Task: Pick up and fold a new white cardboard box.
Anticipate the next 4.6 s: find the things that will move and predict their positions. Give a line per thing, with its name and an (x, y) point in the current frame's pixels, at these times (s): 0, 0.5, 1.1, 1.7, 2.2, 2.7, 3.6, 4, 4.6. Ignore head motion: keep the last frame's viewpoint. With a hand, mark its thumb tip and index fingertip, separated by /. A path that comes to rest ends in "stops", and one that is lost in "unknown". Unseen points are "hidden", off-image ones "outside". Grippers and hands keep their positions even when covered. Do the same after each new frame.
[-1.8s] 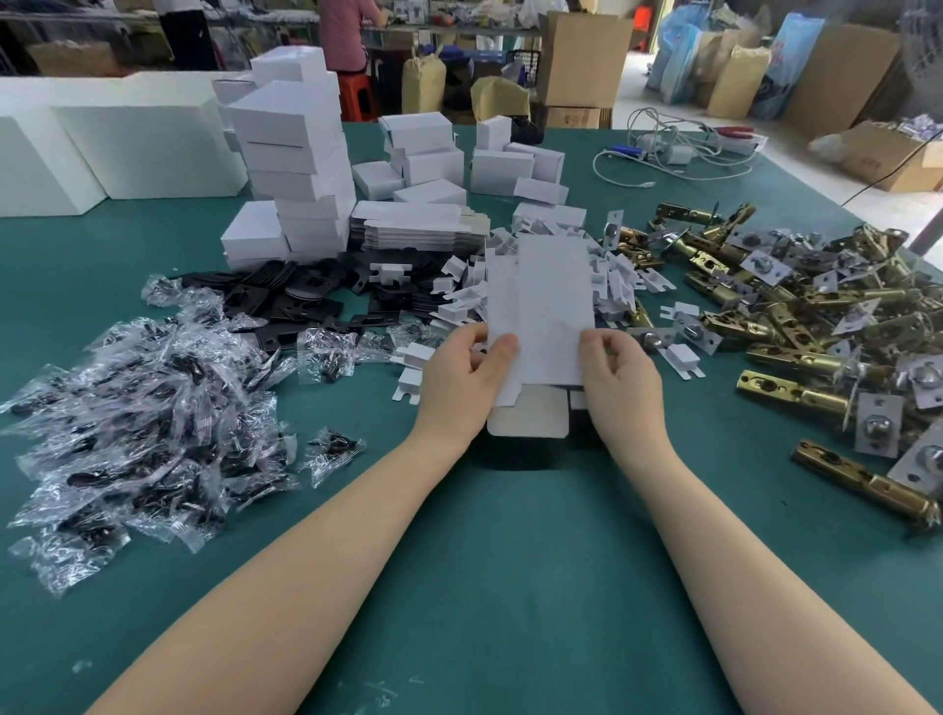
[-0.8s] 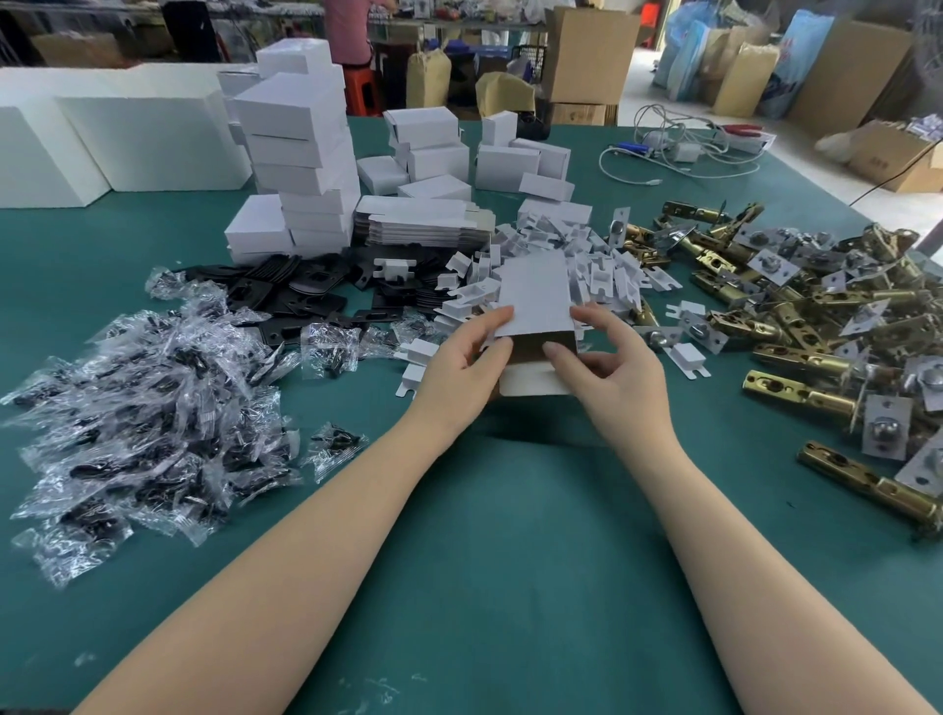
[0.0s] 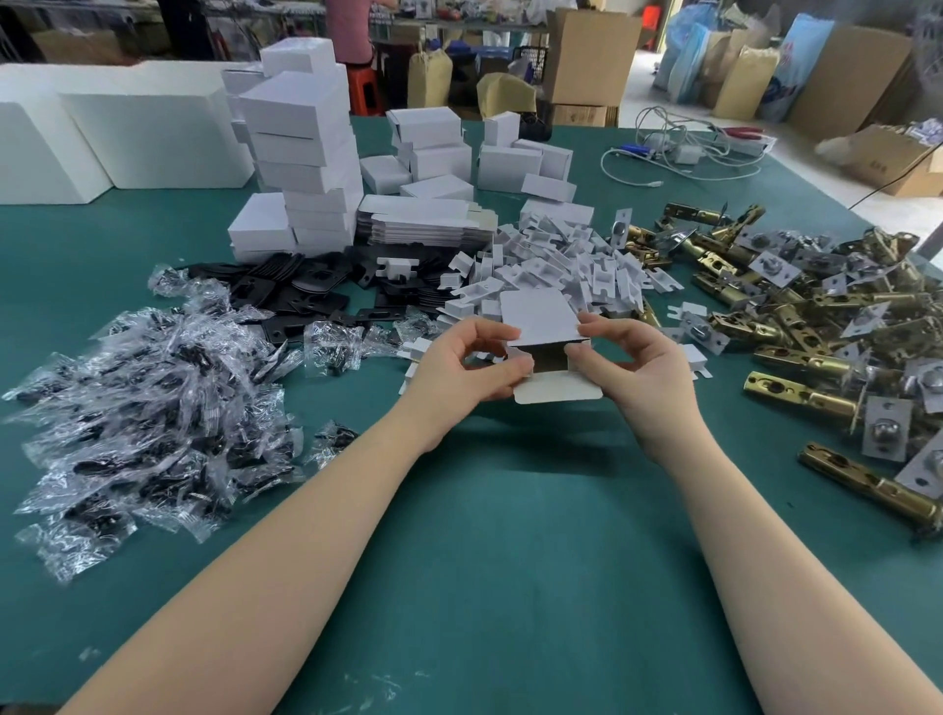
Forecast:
white cardboard box: (542, 336) (530, 332) (545, 334) (536, 343) (539, 296) (541, 346) (540, 347) (530, 341) (528, 337)
left hand: (528, 364)/(520, 339) (508, 340)/(499, 319) (526, 343)/(520, 332) (529, 360)/(525, 351) (573, 384)/(557, 332) (547, 395)/(517, 301) (534, 392)/(513, 306) (537, 383)/(505, 299) (549, 379)/(503, 297)
right hand: (567, 349)/(579, 334) (578, 355)/(566, 347) (570, 335)/(583, 312) (565, 348)/(577, 338) (581, 330)/(606, 330) (589, 318)/(595, 290) (589, 322)/(589, 300) (573, 330)/(568, 288) (573, 330)/(577, 305)

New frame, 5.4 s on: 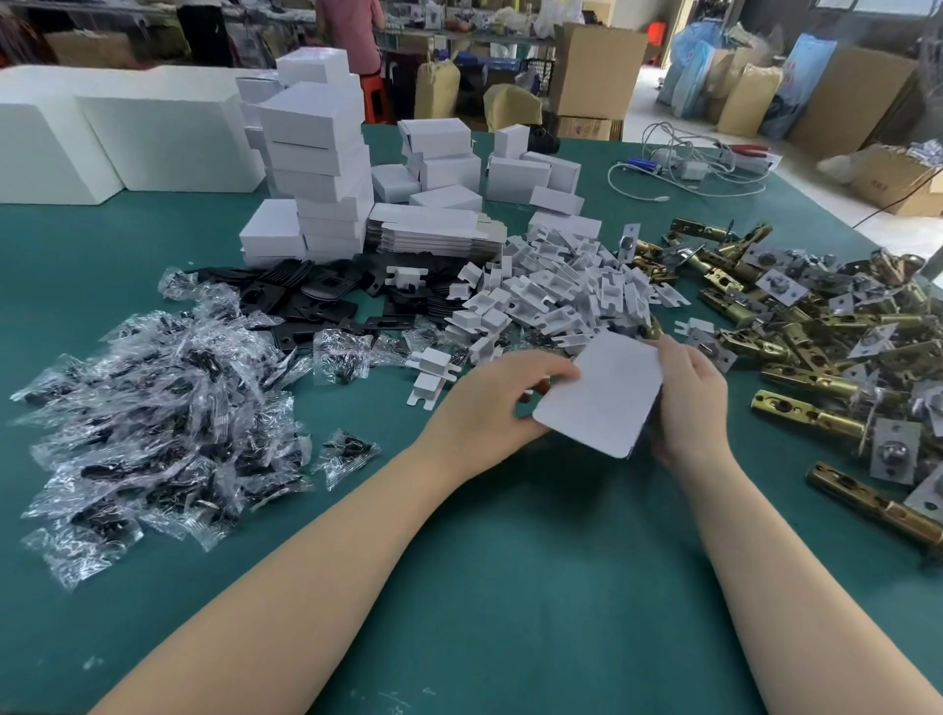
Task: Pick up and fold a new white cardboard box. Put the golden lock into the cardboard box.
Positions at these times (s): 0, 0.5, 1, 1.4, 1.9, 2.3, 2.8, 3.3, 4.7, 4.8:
white cardboard box: (604, 392) (561, 361) (571, 367) (573, 363) (572, 363) (568, 361) (548, 357) (545, 360) (540, 352) (539, 352)
golden lock latch: (810, 414) (810, 414) (810, 414) (767, 402) (813, 396) (776, 354) (580, 276) hidden hidden hidden
left hand: (561, 417)/(573, 365) (557, 376)/(539, 334) (553, 425)/(548, 361) (558, 424)/(552, 366) (560, 425)/(557, 364) (552, 406)/(544, 365) (524, 391)/(528, 343) stops
right hand: (657, 342)/(640, 352) (571, 356)/(561, 368) (683, 307)/(689, 290) (776, 393)/(797, 400) (777, 359)/(807, 359) (770, 325)/(797, 326) (574, 227)/(584, 212) (538, 321)/(547, 321) (692, 375)/(696, 368) (684, 371)/(692, 364)

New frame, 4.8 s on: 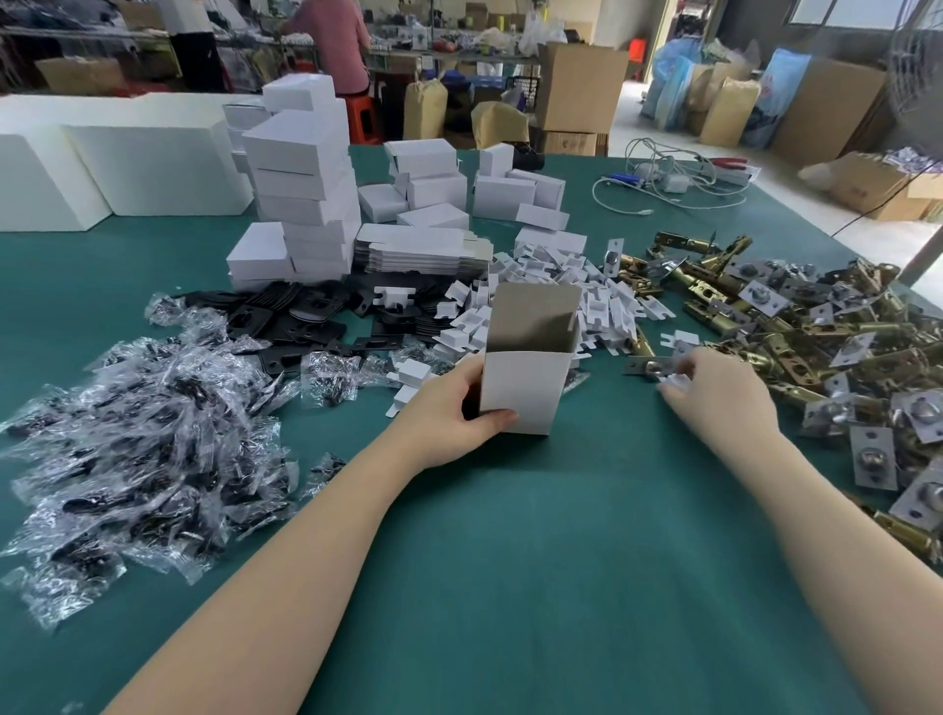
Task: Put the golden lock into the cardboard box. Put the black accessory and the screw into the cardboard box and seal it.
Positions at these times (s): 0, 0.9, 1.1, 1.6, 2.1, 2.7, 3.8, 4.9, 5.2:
small white plastic insert: (675, 380) (564, 320) hidden hidden hidden hidden hidden hidden hidden
black strike plate: hidden hidden hidden hidden hidden hidden (353, 300) (535, 313) (549, 324)
left hand: (515, 415)/(521, 363) (512, 416)/(516, 368) (512, 417)/(513, 371) (371, 273)/(373, 242) (335, 286)/(323, 295) (358, 298)/(348, 289) (368, 305)/(366, 294) (545, 294)/(560, 282) (543, 322)/(556, 313)
right hand: (670, 384)/(679, 376) (561, 333)/(553, 311) (555, 347)/(560, 302) (511, 414)/(526, 377) (511, 411)/(527, 378) (514, 412)/(529, 387) (514, 411)/(527, 382) (520, 398)/(533, 367) (520, 398)/(532, 367)

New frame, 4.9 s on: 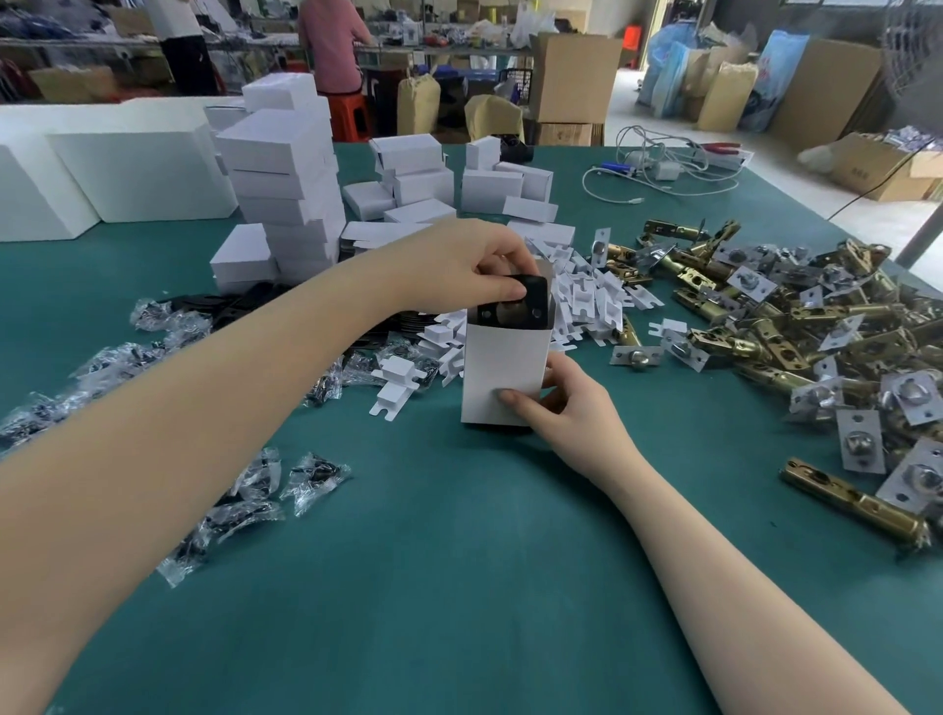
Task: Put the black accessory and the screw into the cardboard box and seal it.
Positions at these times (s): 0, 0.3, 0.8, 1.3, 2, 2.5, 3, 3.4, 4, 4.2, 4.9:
small clear bag of screws: (324, 388) (324, 388) (324, 388) (324, 388) (324, 388) (313, 394) (315, 359) (487, 273) (518, 327) (522, 323) (517, 334)
left hand: (522, 286)/(536, 273) (520, 314)/(533, 305) (518, 293)/(526, 294) (516, 297)/(526, 302) (414, 248)/(416, 250) (333, 380)/(329, 378) (316, 361)/(323, 337) (480, 265)/(507, 235) (503, 309)/(528, 302) (505, 306)/(527, 304) (472, 307)/(467, 282)

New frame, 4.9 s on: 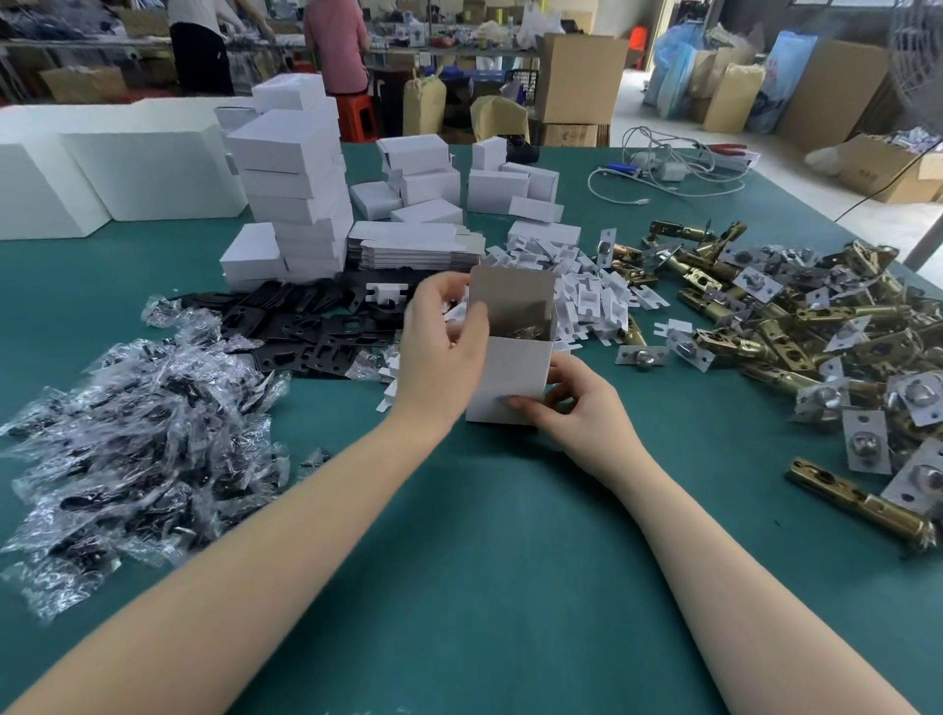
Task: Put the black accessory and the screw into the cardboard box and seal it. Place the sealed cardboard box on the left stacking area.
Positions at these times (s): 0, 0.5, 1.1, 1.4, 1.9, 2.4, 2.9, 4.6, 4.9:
white cardboard box: (511, 360) (511, 362) (506, 370) (506, 374) (506, 373) (507, 373) (512, 355) (243, 236) (243, 236)
left hand: (479, 305)/(474, 280) (480, 327)/(499, 325) (489, 333)/(502, 315) (486, 340)/(492, 316) (486, 328)/(491, 312) (490, 345)/(492, 323) (498, 396)/(492, 360) (397, 143)/(403, 103) (402, 257)/(402, 251)
right hand: (509, 398)/(519, 351) (542, 338)/(524, 332) (532, 339)/(527, 325) (532, 349)/(530, 330) (534, 332)/(538, 322) (531, 353)/(524, 327) (511, 395)/(514, 354) (510, 385)/(503, 381) (509, 387)/(503, 385)

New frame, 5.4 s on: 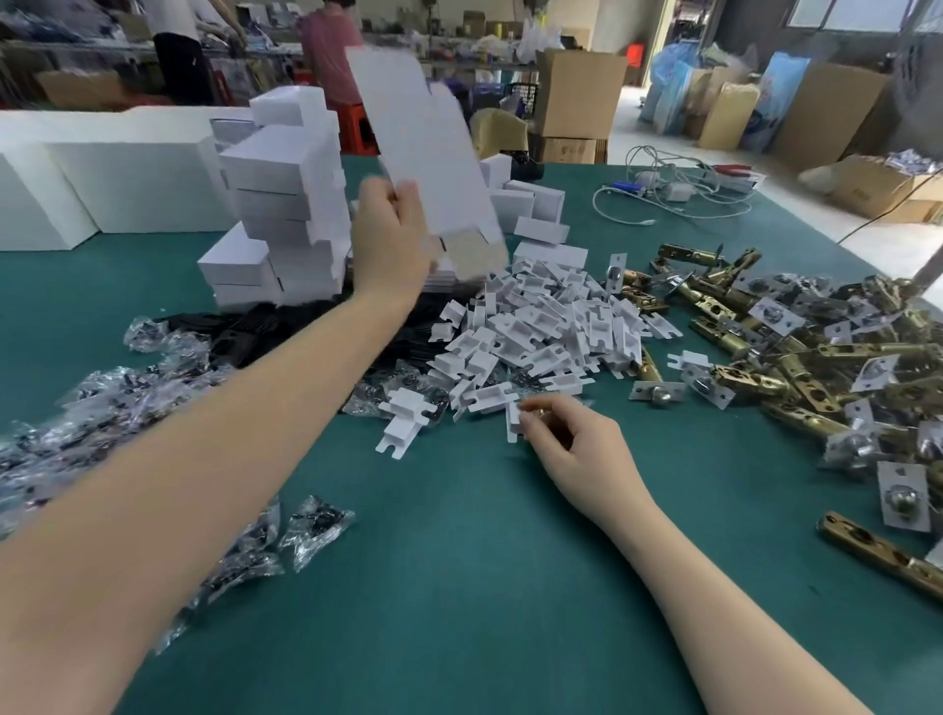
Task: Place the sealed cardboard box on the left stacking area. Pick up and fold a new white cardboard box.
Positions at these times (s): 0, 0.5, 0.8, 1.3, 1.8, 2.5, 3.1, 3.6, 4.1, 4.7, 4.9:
white cardboard box: (427, 159) (528, 355) (522, 349) (538, 354) (559, 368) (533, 391) (533, 407) (540, 440) (542, 411) (550, 381) (538, 379)
left hand: (403, 177)/(411, 203) (512, 413)/(513, 350) (493, 386)/(491, 344) (511, 412)/(527, 341) (563, 433)/(526, 351) (500, 375)/(513, 379) (500, 395)/(506, 385) (516, 387)/(496, 399) (503, 384)/(508, 392) (485, 380)/(491, 359) (487, 377)/(480, 347)
right hand: (520, 416)/(517, 414) (547, 407)/(573, 360) (529, 421)/(563, 359) (568, 407)/(588, 352) (592, 399)/(572, 368) (572, 378)/(565, 425) (583, 379)/(578, 428) (590, 375)/(591, 420) (593, 374)/(587, 416) (600, 375)/(597, 416) (528, 404)/(555, 351)

